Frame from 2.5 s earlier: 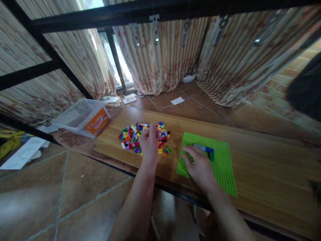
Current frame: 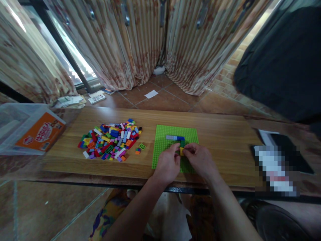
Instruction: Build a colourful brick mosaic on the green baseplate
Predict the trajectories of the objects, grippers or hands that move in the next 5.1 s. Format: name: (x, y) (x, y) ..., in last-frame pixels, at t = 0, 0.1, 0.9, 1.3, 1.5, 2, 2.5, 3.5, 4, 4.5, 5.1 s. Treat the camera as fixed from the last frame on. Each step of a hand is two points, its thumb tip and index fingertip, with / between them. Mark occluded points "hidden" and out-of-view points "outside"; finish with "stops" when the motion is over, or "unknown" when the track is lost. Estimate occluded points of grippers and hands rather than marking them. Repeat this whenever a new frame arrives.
left hand: (177, 156)/(181, 144) (178, 157)/(181, 144) (180, 158)/(182, 143) (180, 160)/(185, 149) (180, 164)/(186, 152) (179, 162)/(184, 152) (180, 162)/(185, 152) (159, 148)/(158, 138) (136, 142)/(141, 133) (130, 140)/(134, 131) (138, 147)/(145, 142)
right hand: (184, 150)/(183, 150) (185, 149)/(183, 149) (185, 148)/(185, 147) (185, 148)/(184, 148) (184, 148)/(184, 149) (182, 146)/(184, 150) (181, 147)/(185, 151) (182, 147)/(183, 145) (179, 148)/(182, 140) (183, 142)/(185, 140) (186, 138)/(185, 138)

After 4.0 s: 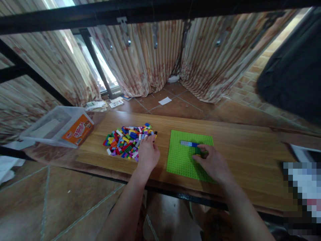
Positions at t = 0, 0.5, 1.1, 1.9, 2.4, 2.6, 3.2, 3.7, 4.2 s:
lime green square brick: (157, 149) (157, 149) (157, 148) (175, 148) (170, 152) (166, 150) (155, 147) stops
left hand: (153, 144)/(157, 136) (148, 142)/(151, 134) (154, 150)/(161, 145) (174, 149)/(178, 144) (166, 149)/(173, 148) (158, 146)/(163, 147) (137, 147)/(137, 146) (138, 142)/(139, 143) (151, 145)/(154, 145)
right hand: (194, 155)/(198, 147) (198, 149)/(201, 148) (202, 145)/(201, 146) (176, 153)/(176, 146) (168, 153)/(167, 149) (163, 152)/(160, 148) (161, 151)/(158, 149) (164, 151)/(160, 149) (155, 153)/(154, 147)

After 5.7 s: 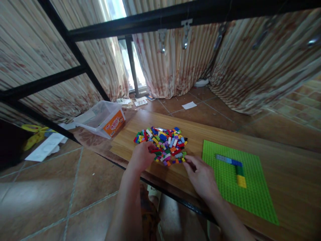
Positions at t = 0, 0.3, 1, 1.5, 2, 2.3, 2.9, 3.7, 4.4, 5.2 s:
dark green brick: (157, 154) (157, 153) (183, 152) (207, 163) (217, 160) (218, 161) (217, 163) (217, 163) hidden hidden
left hand: (153, 155)/(157, 151) (156, 157)/(157, 153) (185, 152)/(186, 150) (206, 164)/(209, 162) (210, 164)/(214, 155) (215, 166)/(217, 155) (217, 167)/(218, 156) (216, 168)/(220, 158) (215, 173)/(219, 166) (216, 173)/(218, 166)
right hand: (185, 162)/(182, 159) (186, 162)/(182, 160) (197, 160)/(192, 155) (207, 167)/(207, 157) (220, 165)/(218, 156) (225, 162)/(228, 154) (220, 159)/(227, 154) (220, 158)/(227, 154) (218, 158)/(226, 152) (219, 153)/(227, 152)

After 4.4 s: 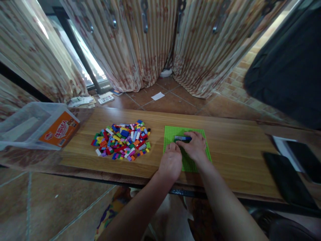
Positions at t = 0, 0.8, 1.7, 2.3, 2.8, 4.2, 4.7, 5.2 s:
grey brick: (142, 147) (142, 147) hidden hidden hidden (174, 147) (175, 147) hidden
left hand: (174, 156)/(178, 148) (175, 155)/(177, 148) (143, 134)/(146, 135) (127, 127)/(131, 136) (131, 129)/(135, 135) (172, 151)/(176, 144) (173, 152)/(177, 142) (173, 155)/(176, 139)
right hand: (178, 141)/(183, 135) (177, 137)/(184, 135) (165, 141)/(162, 139) (147, 148)/(144, 142) (144, 146)/(142, 147) (179, 149)/(177, 149) (180, 149)/(178, 147) (181, 154)/(178, 151)

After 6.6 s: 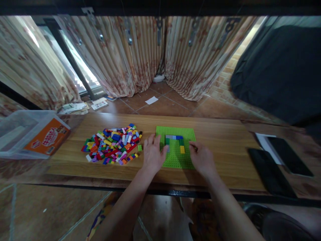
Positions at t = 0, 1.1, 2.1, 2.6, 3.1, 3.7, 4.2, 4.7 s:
green baseplate: (176, 147) (175, 154) stops
left hand: (165, 146)/(161, 137) (163, 150)/(164, 143) (166, 148)/(168, 136) (166, 163)/(168, 135) (167, 161)/(169, 135) (158, 149)/(157, 130) (86, 133)/(87, 133) (53, 146)/(50, 145)
right hand: (191, 146)/(188, 143) (190, 147)/(186, 145) (180, 145)/(180, 140) (183, 160)/(181, 139) (182, 159)/(180, 140) (181, 146)/(181, 137) (145, 156)/(140, 155) (125, 155)/(121, 154)

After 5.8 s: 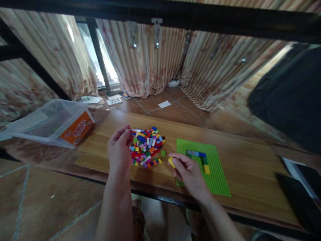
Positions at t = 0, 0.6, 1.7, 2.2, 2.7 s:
narrow yellow brick: (172, 162) (204, 156) (197, 168) stops
left hand: (132, 130)/(130, 128) (173, 144)/(174, 141) (192, 165)/(189, 156) stops
right hand: (171, 158)/(167, 157) (202, 158)/(200, 151) (196, 170)/(193, 170) stops

